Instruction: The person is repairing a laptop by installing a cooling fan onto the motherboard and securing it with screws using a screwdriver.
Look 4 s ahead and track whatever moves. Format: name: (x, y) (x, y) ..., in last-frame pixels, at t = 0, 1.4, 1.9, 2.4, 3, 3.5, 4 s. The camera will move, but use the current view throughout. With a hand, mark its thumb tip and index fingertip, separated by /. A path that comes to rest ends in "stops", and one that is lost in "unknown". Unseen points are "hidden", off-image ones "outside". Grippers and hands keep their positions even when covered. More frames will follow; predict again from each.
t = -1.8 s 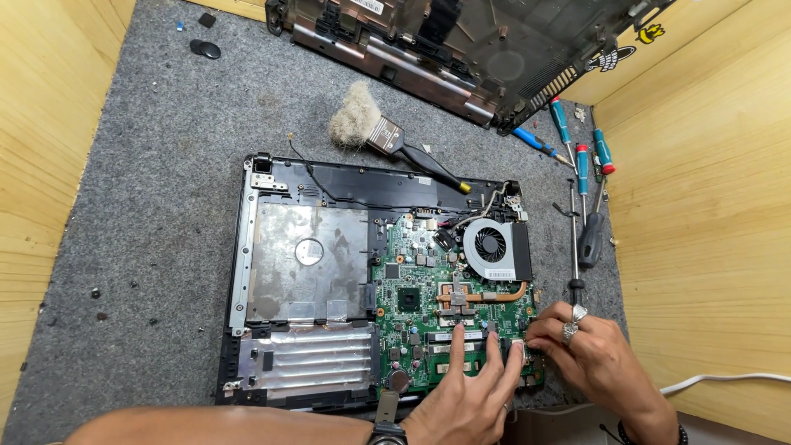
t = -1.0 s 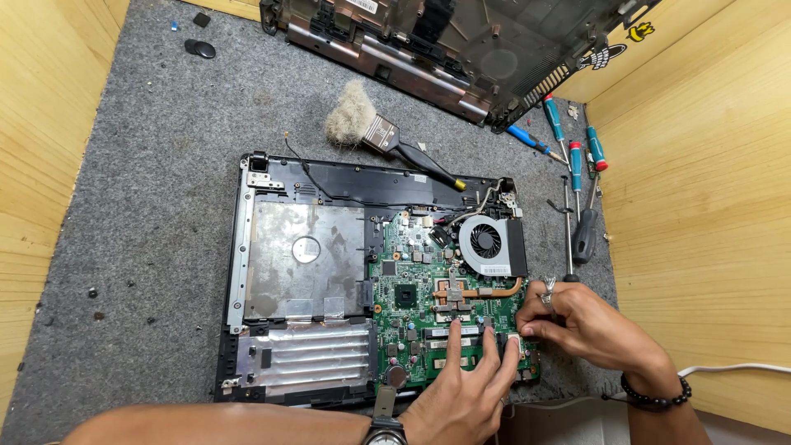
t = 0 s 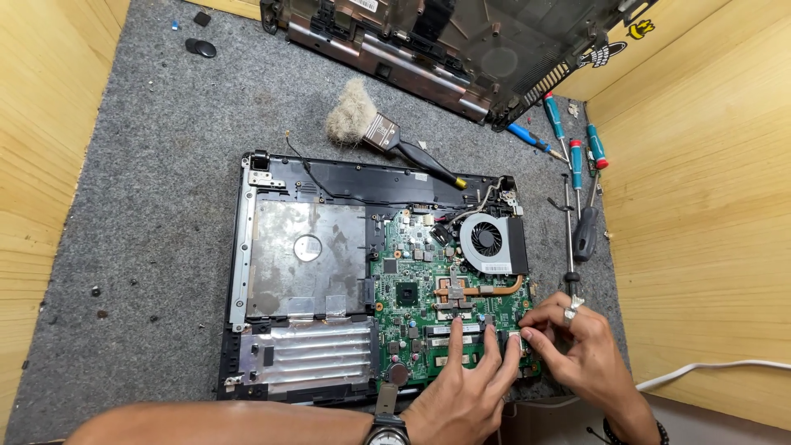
long black-handled screwdriver: (570, 253) (573, 262) (674, 327) (671, 316) (690, 419) (667, 402) (668, 402)
left hand: (516, 405)/(517, 353) (517, 401)/(510, 358) (515, 407)/(516, 355) (514, 404)/(514, 356) (517, 417)/(499, 375) stops
right hand: (522, 329)/(522, 330) (569, 328)/(584, 302) (704, 376)/(714, 366) (693, 362)/(707, 358) outside outside/(759, 429) outside/(760, 430)

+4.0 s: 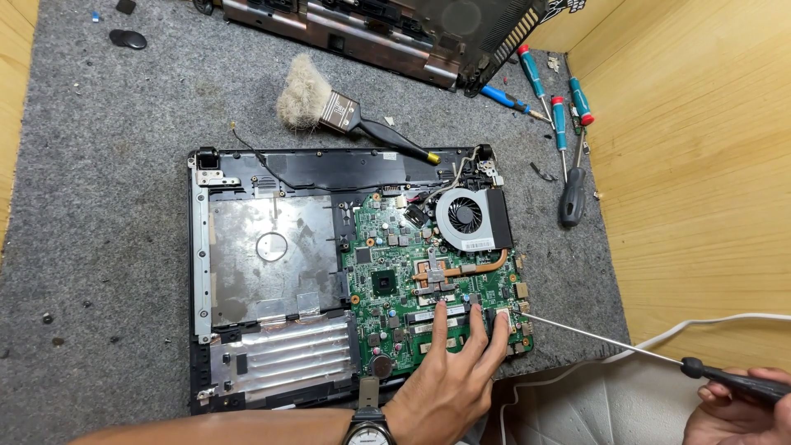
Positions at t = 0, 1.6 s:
long black-handled screwdriver: (662, 358) (678, 353)
right hand: (786, 397)/(758, 377) outside/(788, 363)

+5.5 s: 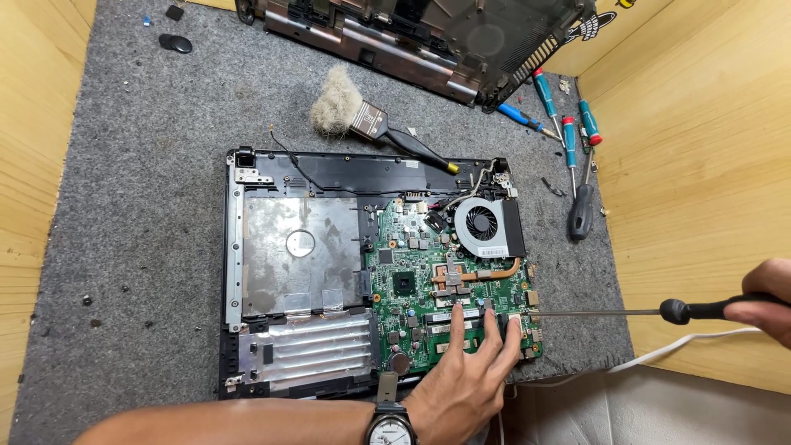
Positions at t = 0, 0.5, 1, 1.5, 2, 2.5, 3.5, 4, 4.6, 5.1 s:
long black-handled screwdriver: (655, 311) (654, 315) (653, 318) (657, 313) (626, 326) (636, 325) (626, 328) (633, 330) (622, 331) (625, 325)
left hand: (513, 395)/(491, 360) (513, 391)/(490, 359) (508, 395)/(485, 365) (513, 381)/(519, 341) (506, 385)/(510, 345) (508, 385)/(517, 336) (507, 387)/(525, 337) stops

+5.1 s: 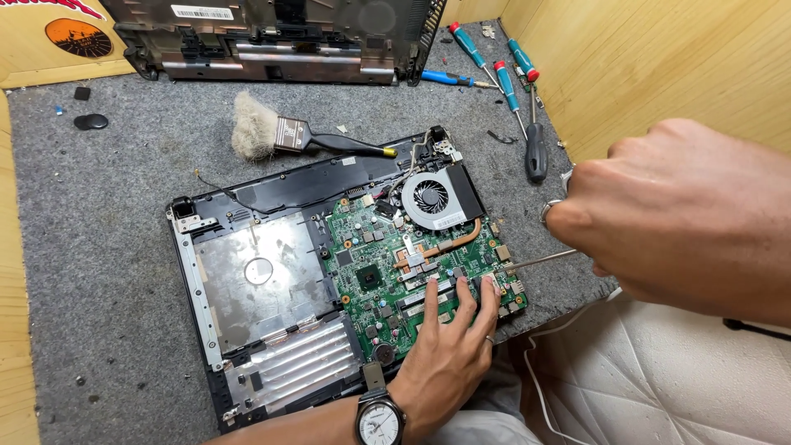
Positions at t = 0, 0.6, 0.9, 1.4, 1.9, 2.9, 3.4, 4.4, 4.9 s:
long black-handled screwdriver: (571, 252) (566, 270) (633, 233) (527, 199) (567, 195) (564, 191) (561, 195) (523, 182) (523, 182)
left hand: (489, 342)/(496, 290) (489, 344)/(495, 291) (491, 342)/(490, 294) (489, 350)/(484, 303) (460, 263)/(445, 163) (469, 256)/(442, 175) (454, 239)/(439, 178) (387, 255)/(410, 213) (405, 266)/(421, 220)
right hand: (610, 261)/(623, 238) (575, 236)/(573, 212) (638, 230)/(693, 212) (537, 206)/(540, 187) (508, 225)/(505, 214) (505, 227)/(507, 209) (519, 218)/(525, 194) (453, 99)/(452, 100) (454, 95)/(453, 89)

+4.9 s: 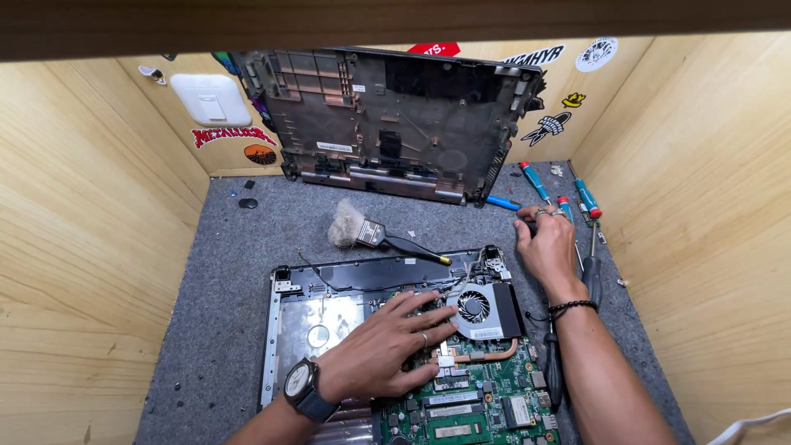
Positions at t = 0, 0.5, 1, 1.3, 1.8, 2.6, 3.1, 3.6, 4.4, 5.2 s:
left hand: (437, 366)/(460, 328) (439, 385)/(460, 324) (437, 382)/(459, 324) (437, 382)/(456, 319) (433, 384)/(429, 343) (431, 382)/(433, 354) (433, 380)/(432, 352) (434, 381)/(433, 356) (432, 380)/(428, 355) (425, 380)/(429, 357)
right hand: (518, 222)/(519, 216) (527, 222)/(518, 220) (528, 222)/(520, 224) (528, 223)/(521, 224) (512, 233)/(515, 227) (468, 364)/(459, 351) (459, 360)/(458, 356) (472, 360)/(474, 356) (469, 381)/(463, 353) (451, 383)/(473, 356)

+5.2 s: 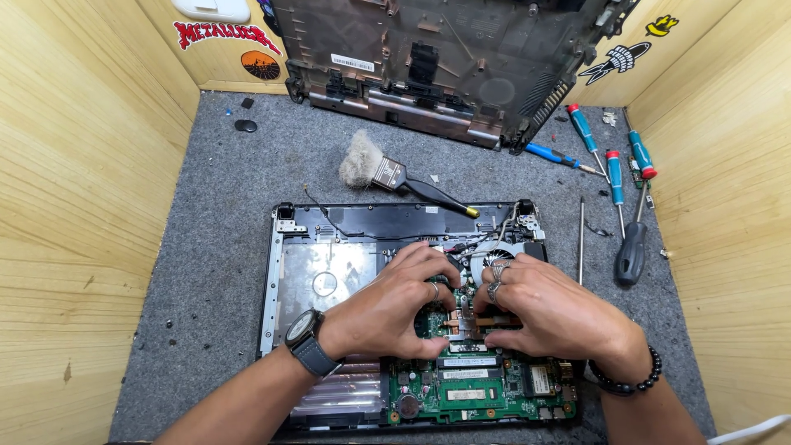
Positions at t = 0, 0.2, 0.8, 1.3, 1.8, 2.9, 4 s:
long black-handled screwdriver: (581, 276) (581, 276) (581, 276) (581, 276) (582, 286) (584, 251) (569, 241)
left hand: (443, 342)/(448, 317) (444, 339)/(450, 311) (451, 342)/(466, 316) (457, 346)/(462, 330) (459, 352)/(468, 319) (450, 295)/(459, 291) (457, 272)/(479, 278)
right hand: (471, 347)/(498, 320) (483, 343)/(488, 306) (494, 295)/(486, 290) (579, 228)/(590, 237) (576, 270)/(579, 267) (564, 225)/(565, 226) (543, 214)/(549, 205)

